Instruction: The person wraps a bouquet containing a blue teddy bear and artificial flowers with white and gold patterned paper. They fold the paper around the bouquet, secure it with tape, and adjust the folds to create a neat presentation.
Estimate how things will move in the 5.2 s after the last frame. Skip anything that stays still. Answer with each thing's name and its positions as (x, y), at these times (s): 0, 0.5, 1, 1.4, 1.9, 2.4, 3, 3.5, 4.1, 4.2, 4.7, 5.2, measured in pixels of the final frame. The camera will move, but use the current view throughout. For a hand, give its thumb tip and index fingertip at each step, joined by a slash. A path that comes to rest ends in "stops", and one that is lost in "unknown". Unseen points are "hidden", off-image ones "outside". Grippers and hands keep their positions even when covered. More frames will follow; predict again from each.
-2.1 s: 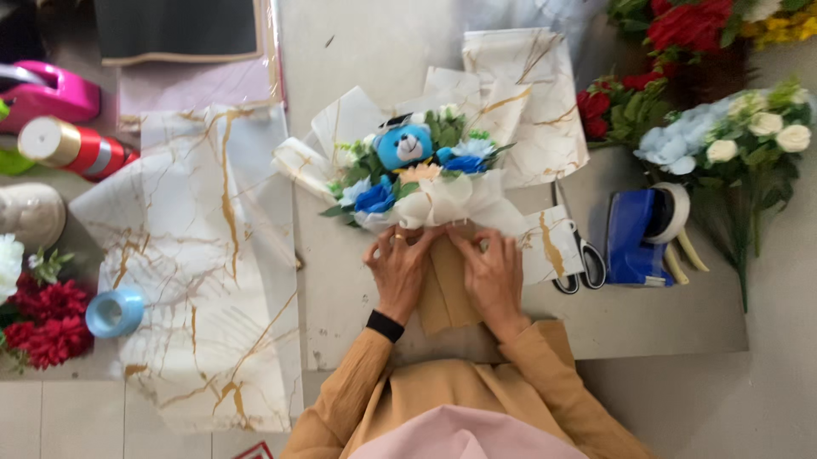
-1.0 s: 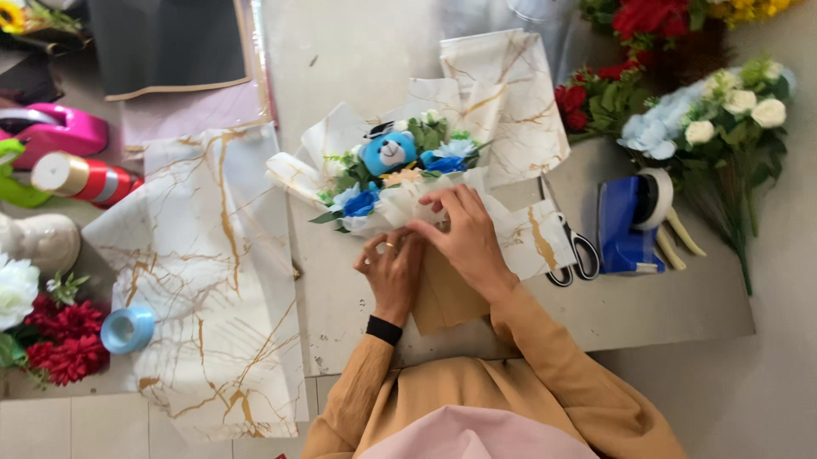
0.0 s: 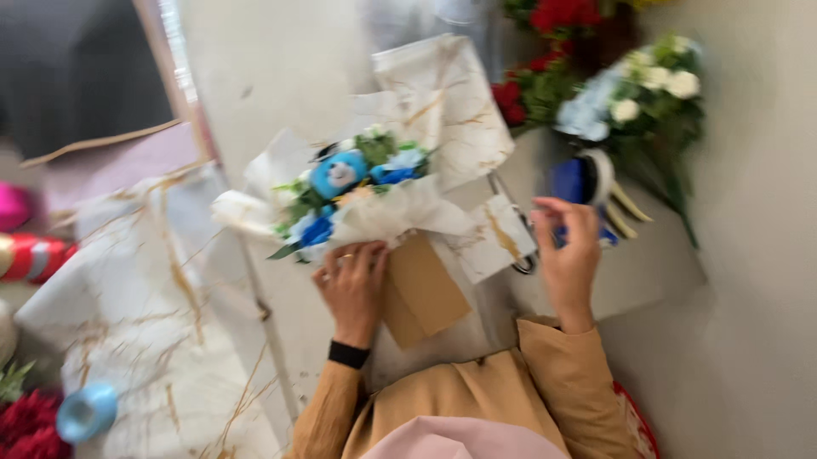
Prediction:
left hand: (383, 253)/(381, 245) (377, 256)/(383, 248) (371, 257)/(379, 244) (364, 252)/(380, 246) (366, 252)/(369, 252) (367, 249)/(362, 249) (360, 256)/(357, 256) (382, 290)/(375, 282) (379, 289)/(367, 270) (377, 287)/(365, 263) (377, 278)/(376, 259) (379, 272)/(379, 251)
right hand: (533, 214)/(538, 202) (603, 232)/(605, 234) (600, 255)/(603, 265) (520, 273)/(511, 263) (402, 272)/(367, 244) (395, 256)/(366, 236) (376, 249)/(365, 215) (376, 242)/(361, 216) (378, 247)/(385, 218) (375, 249)/(392, 226) (411, 261)/(377, 254) (415, 247)/(400, 238)

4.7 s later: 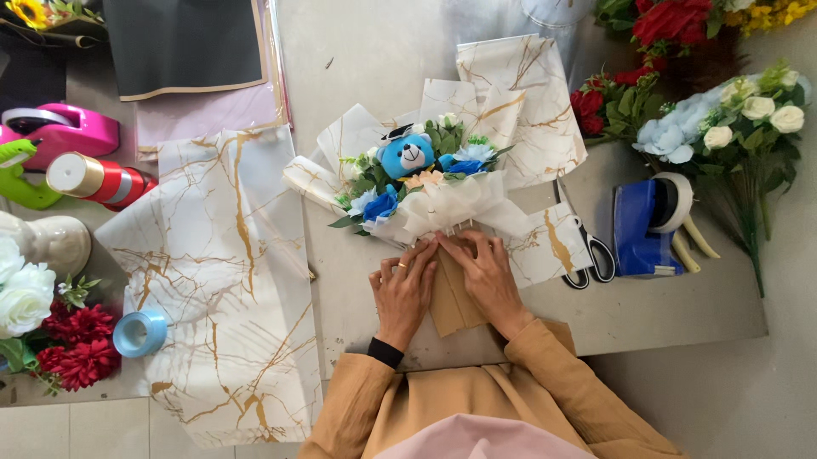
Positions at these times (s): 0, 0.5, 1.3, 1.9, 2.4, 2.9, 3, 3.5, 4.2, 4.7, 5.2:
left hand: (433, 262)/(436, 243) (436, 257)/(441, 236) (430, 257)/(439, 239) (430, 257)/(437, 238) (431, 253)/(437, 237) (431, 254)/(435, 242) (432, 255)/(437, 243) (430, 255)/(439, 236) (430, 256)/(444, 238) (438, 250)/(446, 234) (440, 251)/(452, 236)
right hand: (468, 252)/(437, 239) (475, 239)/(461, 227) (453, 230)/(456, 228) (453, 229)/(455, 230) (451, 233)/(452, 230) (455, 236)/(459, 236) (455, 242)/(455, 240) (450, 236)/(457, 234) (453, 233)/(461, 233) (470, 229)/(478, 228) (467, 274)/(466, 244)

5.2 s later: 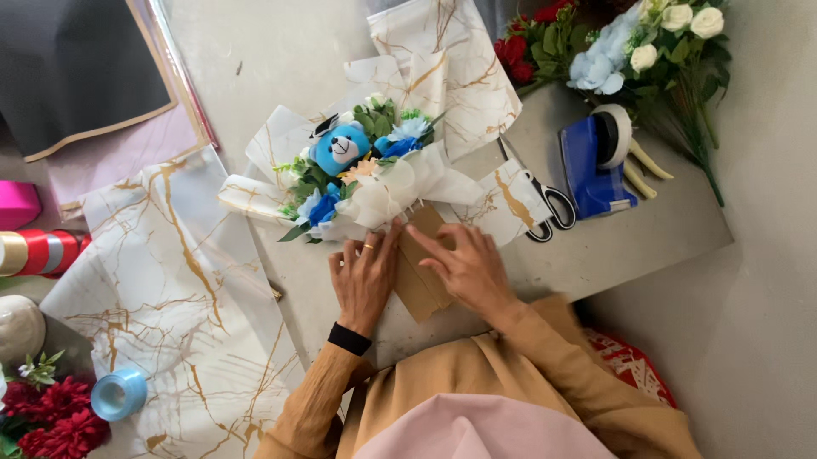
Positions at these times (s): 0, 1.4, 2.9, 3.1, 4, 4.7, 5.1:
left hand: (390, 243)/(397, 225) (391, 250)/(389, 223) (390, 246)/(385, 221) (390, 246)/(386, 221) (396, 247)/(397, 220) (408, 243)/(406, 217) (420, 269)/(420, 246)
right hand: (420, 260)/(412, 229) (616, 196)/(617, 201) (391, 220)/(398, 203) (391, 220)/(396, 201) (413, 211)/(433, 207) (517, 197)/(538, 187) (537, 181)/(541, 181)

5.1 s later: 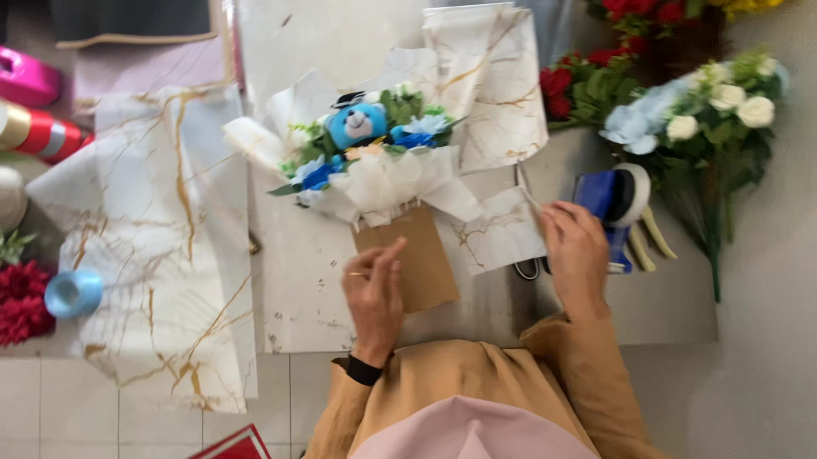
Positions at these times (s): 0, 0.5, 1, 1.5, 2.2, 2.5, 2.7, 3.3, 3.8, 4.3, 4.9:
small white and gold marbled paper piece: (500, 229) (479, 261) (445, 241) (437, 245) (435, 263) (449, 240) (427, 265) (435, 264) (437, 285) (425, 276) (429, 263)
left hand: (397, 265)/(403, 242) (447, 267)/(443, 263) (445, 265)/(435, 260) (412, 286)/(413, 258) (411, 279)/(401, 271) (408, 261)/(400, 263) (428, 272)/(423, 272) (436, 287)/(426, 285) (433, 293)/(425, 297) (429, 295)/(420, 287) (428, 292)/(411, 282)
right hand: (539, 215)/(543, 217) (525, 246)/(529, 248) (457, 264)/(464, 260) (454, 300)/(447, 284) (474, 270)/(479, 268) (479, 246)/(486, 245) (453, 277)/(453, 272) (457, 290)/(454, 281) (467, 295)/(450, 297) (449, 295)/(440, 288) (441, 283)/(443, 282)

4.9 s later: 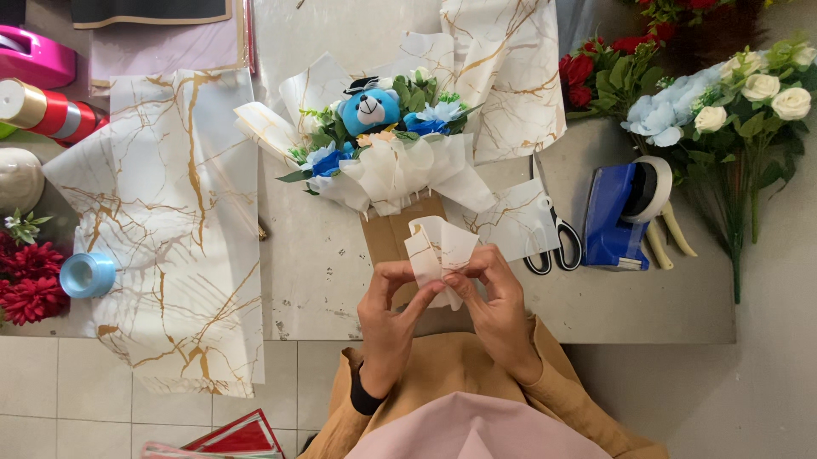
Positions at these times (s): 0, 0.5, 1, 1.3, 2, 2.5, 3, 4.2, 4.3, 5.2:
small white and gold marbled paper piece: (439, 255) (430, 254) (416, 255) (425, 260) (440, 270) (435, 256) (432, 255) (453, 242) (454, 242) (460, 247)
left hand: (438, 285)/(421, 274) (430, 282)/(425, 277) (426, 286)/(412, 278) (426, 279)/(421, 277) (437, 285)/(433, 285) (431, 284)/(421, 282) (432, 285)/(396, 263) (448, 281)/(441, 265) (462, 292)/(443, 265) (464, 289)/(453, 263)
right hand: (451, 275)/(453, 275) (444, 278)/(440, 276) (439, 282)/(438, 276) (443, 280)/(437, 275) (452, 282)/(449, 282) (448, 283)/(445, 280) (443, 281)/(461, 248) (456, 264)/(464, 260) (459, 262)/(468, 260) (628, 241)/(641, 218)

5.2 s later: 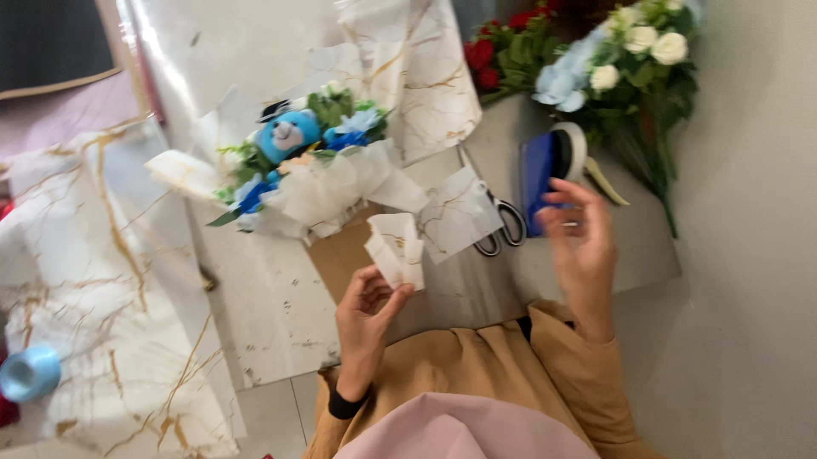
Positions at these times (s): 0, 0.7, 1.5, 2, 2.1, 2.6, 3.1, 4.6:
small white and gold marbled paper piece: (397, 251) (400, 237) (364, 226) (392, 225) (394, 224) (400, 232) (374, 260) (350, 188)
left hand: (410, 291)/(394, 268) (412, 273)/(393, 252) (393, 262)/(385, 243) (423, 264)/(404, 249) (426, 264)/(407, 249) (425, 271)/(414, 253) (387, 301)/(375, 282) (310, 242)/(328, 219)
right hand: (547, 210)/(556, 184) (579, 220)/(582, 232) (543, 272)/(538, 263) (427, 282)/(429, 285) (427, 278)/(432, 288) (427, 273)/(436, 258) (393, 304)/(394, 253) (341, 225)/(360, 217)

